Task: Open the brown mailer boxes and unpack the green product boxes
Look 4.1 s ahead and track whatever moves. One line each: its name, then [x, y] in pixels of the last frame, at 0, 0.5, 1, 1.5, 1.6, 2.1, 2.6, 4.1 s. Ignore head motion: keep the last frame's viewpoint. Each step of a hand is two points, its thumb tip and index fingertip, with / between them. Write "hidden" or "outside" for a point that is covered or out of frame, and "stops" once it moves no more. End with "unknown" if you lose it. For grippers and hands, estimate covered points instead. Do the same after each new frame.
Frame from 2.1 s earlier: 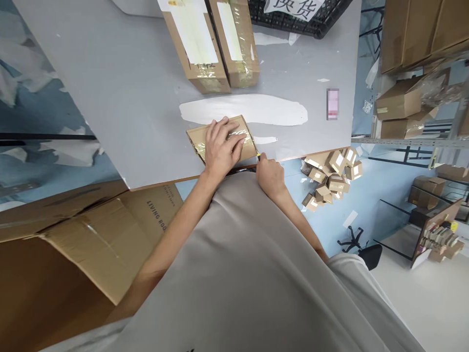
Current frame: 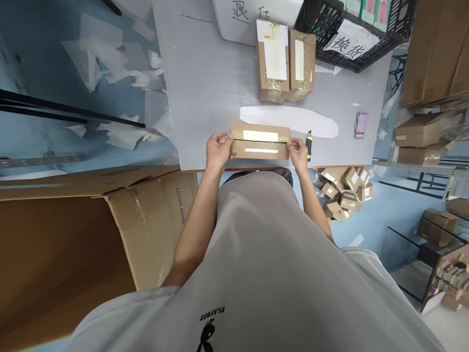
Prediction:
brown cardboard mailer box: [259, 142] [255, 142] [253, 143] [254, 143] [254, 146] [259, 149] [252, 147] [255, 145]
left hand: [232, 136]/[228, 134] [226, 147]/[224, 138] [230, 171]/[222, 153] [229, 170]/[217, 147] [229, 170]/[217, 146] [246, 164]/[246, 156] [229, 167]/[220, 145] [247, 147]/[256, 145]
right hand: [288, 140]/[286, 139] [281, 146]/[288, 128] [277, 133]/[286, 119] [272, 141]/[282, 128] [282, 142]/[287, 131] [281, 163]/[283, 153] [274, 168]/[275, 159] [258, 147]/[253, 144]

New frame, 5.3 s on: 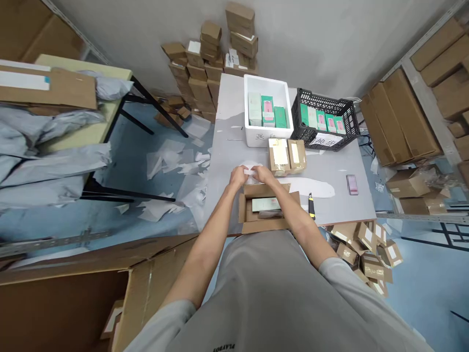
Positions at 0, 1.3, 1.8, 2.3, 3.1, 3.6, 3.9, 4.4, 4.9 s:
green product box with pink picture: [265, 204] [269, 204] [270, 205] [274, 206] [272, 195] [264, 187] [269, 186] [267, 189] [265, 190]
left hand: [247, 176]/[249, 170] [257, 212]/[255, 201] [258, 213]/[258, 201] [259, 213]/[262, 203] [270, 219]/[267, 206] [263, 212]/[257, 201] [269, 216]/[253, 203] [265, 218]/[252, 204] [259, 218]/[258, 208]

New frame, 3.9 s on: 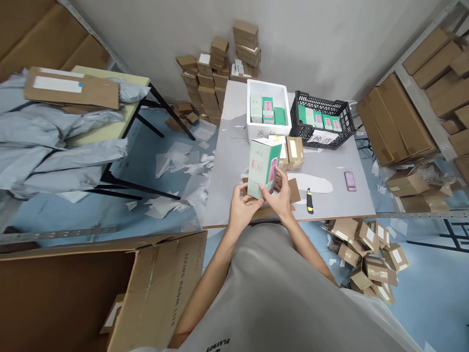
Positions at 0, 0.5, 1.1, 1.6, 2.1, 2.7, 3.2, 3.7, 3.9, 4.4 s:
green product box with pink picture: [264, 169] [262, 171] [261, 173] [263, 174] [279, 176] [298, 187] [300, 184] [305, 176] [304, 172] [297, 177]
left hand: [264, 196]/[250, 186] [259, 195]/[249, 186] [254, 196]/[255, 191] [264, 202]/[248, 192] [278, 201]/[265, 192] [279, 204]/[283, 204] [289, 203]/[293, 203] [301, 196]/[288, 191] [301, 195]/[287, 188] [293, 197]/[287, 195]
right hand: [259, 183]/[272, 166] [265, 180]/[270, 167] [268, 184]/[273, 168] [262, 186]/[274, 169] [285, 185]/[282, 178] [318, 159]/[304, 157] [316, 160]/[302, 158] [320, 156]/[310, 154] [312, 154]/[305, 150] [309, 154]/[300, 155]

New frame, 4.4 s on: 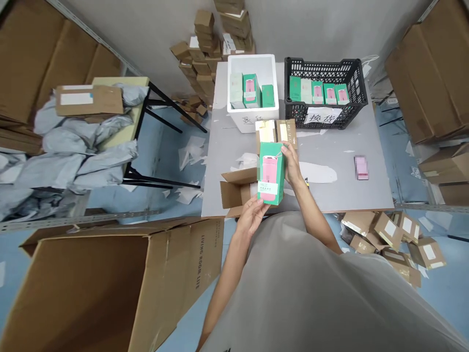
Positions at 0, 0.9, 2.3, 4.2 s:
green product box with pink picture: [270, 173] [271, 175] [266, 174] [258, 183]
left hand: [265, 198]/[264, 194] [265, 202]/[259, 195] [252, 196]/[248, 194] [249, 185]/[248, 183]
right hand: [281, 145]/[277, 145] [275, 153]/[277, 145] [275, 150]/[276, 147] [258, 195]/[257, 182]

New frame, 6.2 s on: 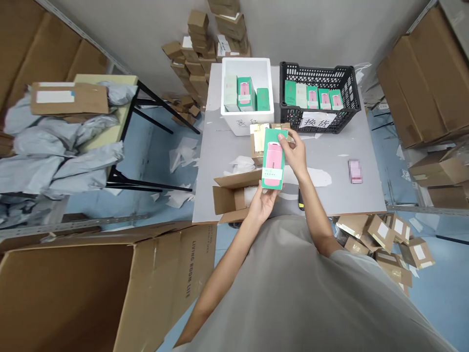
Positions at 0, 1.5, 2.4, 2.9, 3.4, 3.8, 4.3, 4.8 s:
brown cardboard mailer box: [242, 198] [242, 198] [264, 188] [274, 186] [272, 185] [271, 184] [280, 188] [275, 184]
crumpled white packing paper: [241, 165] [241, 165] [241, 165] [239, 169] [246, 166] [239, 189] [263, 174] [282, 182]
green product box with pink picture: [274, 158] [258, 94] [260, 89] stops
left hand: [265, 175]/[268, 175] [259, 114]/[259, 111] [242, 197]/[239, 198] [238, 182]/[230, 173] [251, 181]/[250, 169] [239, 188]/[243, 183] [251, 185]/[257, 177] [278, 193]/[286, 186]
right hand: [279, 132]/[277, 128] [256, 102]/[258, 104] [290, 179]/[291, 181] [299, 175]/[301, 172] [296, 192]/[299, 189] [290, 186]/[291, 185] [290, 183]/[288, 182] [296, 186]/[294, 185]

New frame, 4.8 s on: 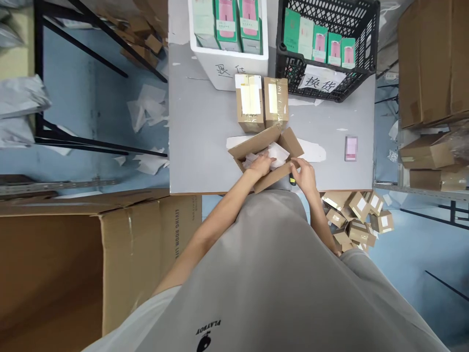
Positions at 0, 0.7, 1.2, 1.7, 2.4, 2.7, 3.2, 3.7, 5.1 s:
brown cardboard mailer box: [266, 158] [262, 165] [252, 172] [269, 192] [328, 246] [361, 252] [397, 253] [395, 242] hidden
crumpled white packing paper: [273, 155] [260, 171] [260, 171] [260, 171] [260, 171] [260, 171] [260, 171] hidden hidden
left hand: [268, 168]/[277, 161] [232, 177]/[230, 177] [208, 182]/[225, 183] [225, 210]/[239, 202] [311, 253]/[305, 246] [349, 252]/[341, 251] [391, 263]/[377, 259] [374, 253]/[366, 246] [262, 132]/[241, 123]
right hand: [290, 162]/[287, 161] [289, 157]/[288, 166] [286, 163]/[279, 167] [303, 200]/[294, 192] [357, 265]/[345, 250] [386, 270]/[371, 258] [424, 270]/[410, 257] [397, 241]/[385, 235] [279, 156]/[277, 158]

